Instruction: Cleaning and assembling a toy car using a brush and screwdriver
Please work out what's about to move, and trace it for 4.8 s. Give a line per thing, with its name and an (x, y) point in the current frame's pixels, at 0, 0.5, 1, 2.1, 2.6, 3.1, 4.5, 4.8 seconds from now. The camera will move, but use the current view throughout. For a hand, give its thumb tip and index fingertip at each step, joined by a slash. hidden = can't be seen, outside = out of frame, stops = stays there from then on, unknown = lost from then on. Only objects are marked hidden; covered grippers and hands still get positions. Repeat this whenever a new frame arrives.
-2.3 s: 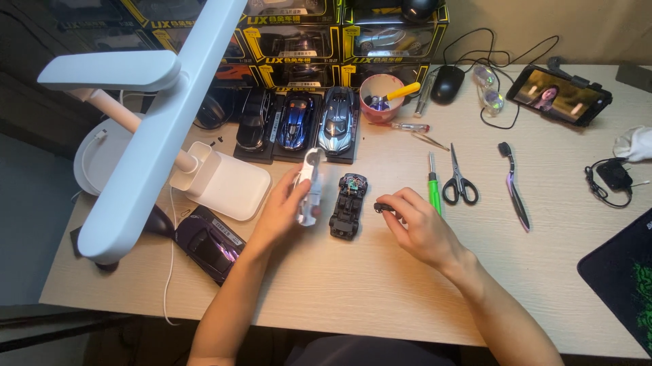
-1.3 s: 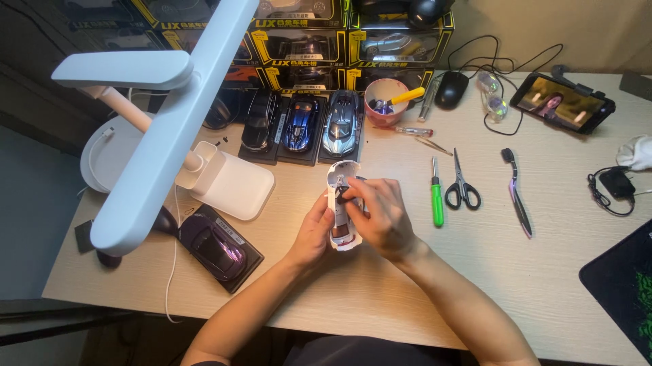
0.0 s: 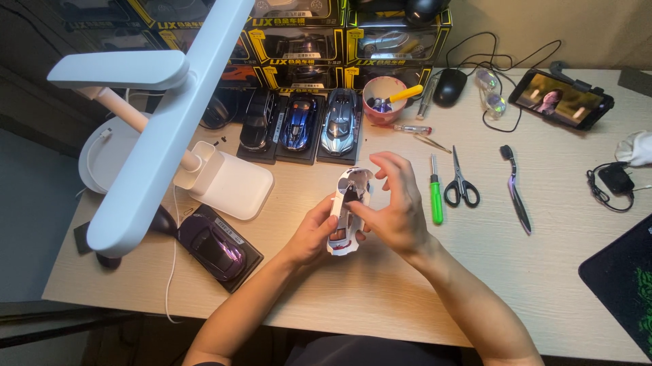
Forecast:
white toy car body shell: (347, 210) (344, 210) (344, 212) (352, 193) (356, 192) (355, 192) (363, 198) (357, 190)
black toy car chassis: (363, 200) (363, 200) (363, 200) (363, 200) hidden hidden (378, 210) (371, 206)
left hand: (339, 219)/(351, 189) (336, 208)/(352, 190) (339, 211)/(350, 191) (361, 206)/(342, 182) (366, 210)/(347, 181) (365, 210)/(348, 180) (373, 218)/(384, 207) (364, 210)/(379, 196)
right hand: (353, 197)/(373, 159) (346, 204)/(358, 164) (351, 202)/(359, 166) (412, 176)/(415, 141) (409, 178)/(409, 149) (401, 184)/(401, 159) (380, 202)/(378, 178) (372, 195)/(376, 160)

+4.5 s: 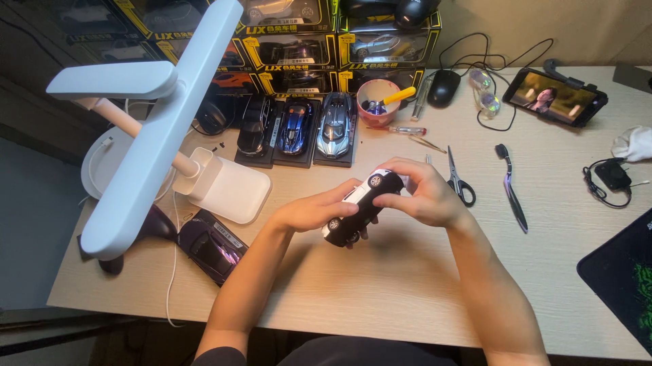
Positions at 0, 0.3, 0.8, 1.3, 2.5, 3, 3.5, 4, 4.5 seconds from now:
black toy car chassis: (364, 208) (360, 205) (339, 203) (336, 197) stops
tiny black screw: hidden hidden hidden (393, 198) (357, 193) (353, 194) (353, 197) (353, 198) (359, 189)
left hand: (364, 217)/(376, 207) (358, 210)/(373, 196) (345, 199)/(352, 189) (338, 188)/(340, 183) (318, 176)/(355, 189) (323, 179)/(358, 191) stops
right hand: (373, 202)/(370, 178) (366, 195)/(369, 161) (371, 188)/(377, 146) (397, 199)/(394, 195) (361, 190)/(357, 188) (355, 193)/(352, 192) (357, 196)/(356, 189) (354, 199)/(356, 195) (362, 183)/(358, 187)

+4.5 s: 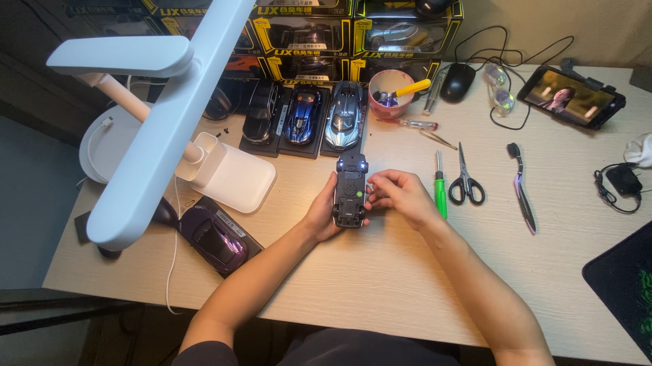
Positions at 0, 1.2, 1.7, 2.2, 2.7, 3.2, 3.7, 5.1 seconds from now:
tiny black screw: (371, 134) (371, 134) (371, 134) (371, 132) (360, 153) (344, 182) hidden hidden
right hand: (373, 177)/(368, 181) (369, 187)/(366, 186) (375, 182)/(371, 174) (371, 137)/(369, 129) (375, 139)/(376, 141) (345, 184)/(348, 183) (342, 188)/(347, 190) (343, 184)/(351, 187)

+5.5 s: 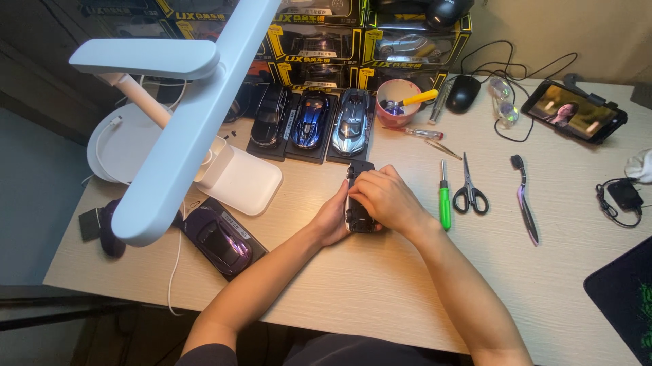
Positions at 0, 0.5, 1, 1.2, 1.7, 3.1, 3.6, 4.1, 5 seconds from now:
green-handled screwdriver: (444, 198) (444, 198) (444, 198) (444, 198) (444, 198) (444, 198) (444, 199) (446, 184) (402, 181)
right hand: (349, 193)/(357, 196) (349, 192)/(357, 195) (350, 192)/(359, 194) (351, 193)/(360, 195) (352, 197)/(360, 198) (355, 200)/(363, 182) (423, 198)/(441, 199) (470, 197)/(470, 198) (411, 174)/(407, 163)

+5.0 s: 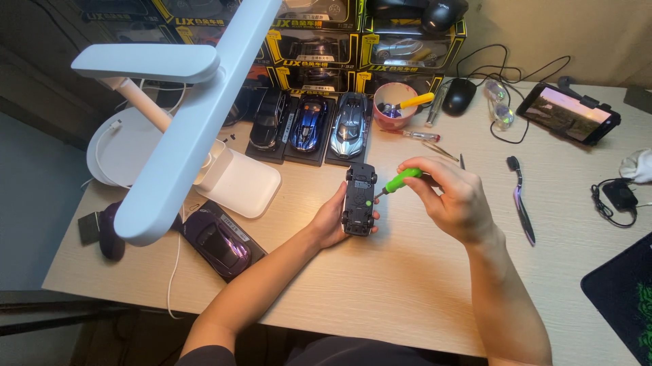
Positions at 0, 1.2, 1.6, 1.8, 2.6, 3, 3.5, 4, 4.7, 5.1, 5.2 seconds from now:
green-handled screwdriver: (399, 181) (403, 189) (403, 194) (404, 191) stops
right hand: (408, 175)/(404, 164) (409, 188)/(414, 180) (410, 186)/(428, 187) (407, 186)/(429, 186) (408, 181)/(420, 180) (419, 184)/(440, 188) (419, 189)/(431, 181) (420, 188)/(435, 186) (417, 191)/(435, 189) (417, 187)/(441, 191) (416, 189)/(436, 185)

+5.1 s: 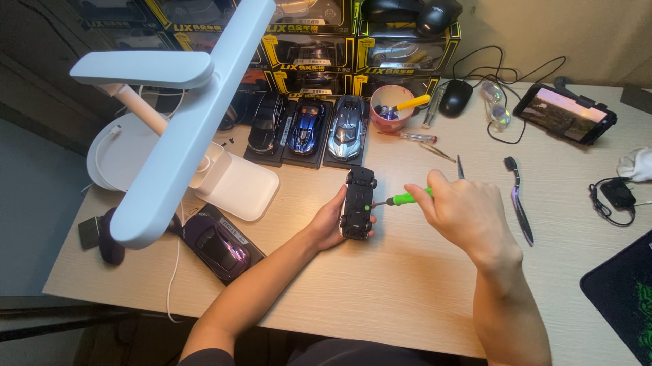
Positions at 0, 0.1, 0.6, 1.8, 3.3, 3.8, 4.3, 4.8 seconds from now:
green-handled screwdriver: (403, 198) (404, 194) (403, 193) (401, 199) (384, 196) stops
left hand: (343, 182)/(372, 198) (344, 182)/(373, 199) (349, 187)/(369, 193) (361, 216)/(363, 192) stops
right hand: (412, 188)/(437, 192) (411, 190)/(432, 186) (413, 192)/(426, 180) (415, 202)/(426, 191) (396, 198)/(393, 191) stops

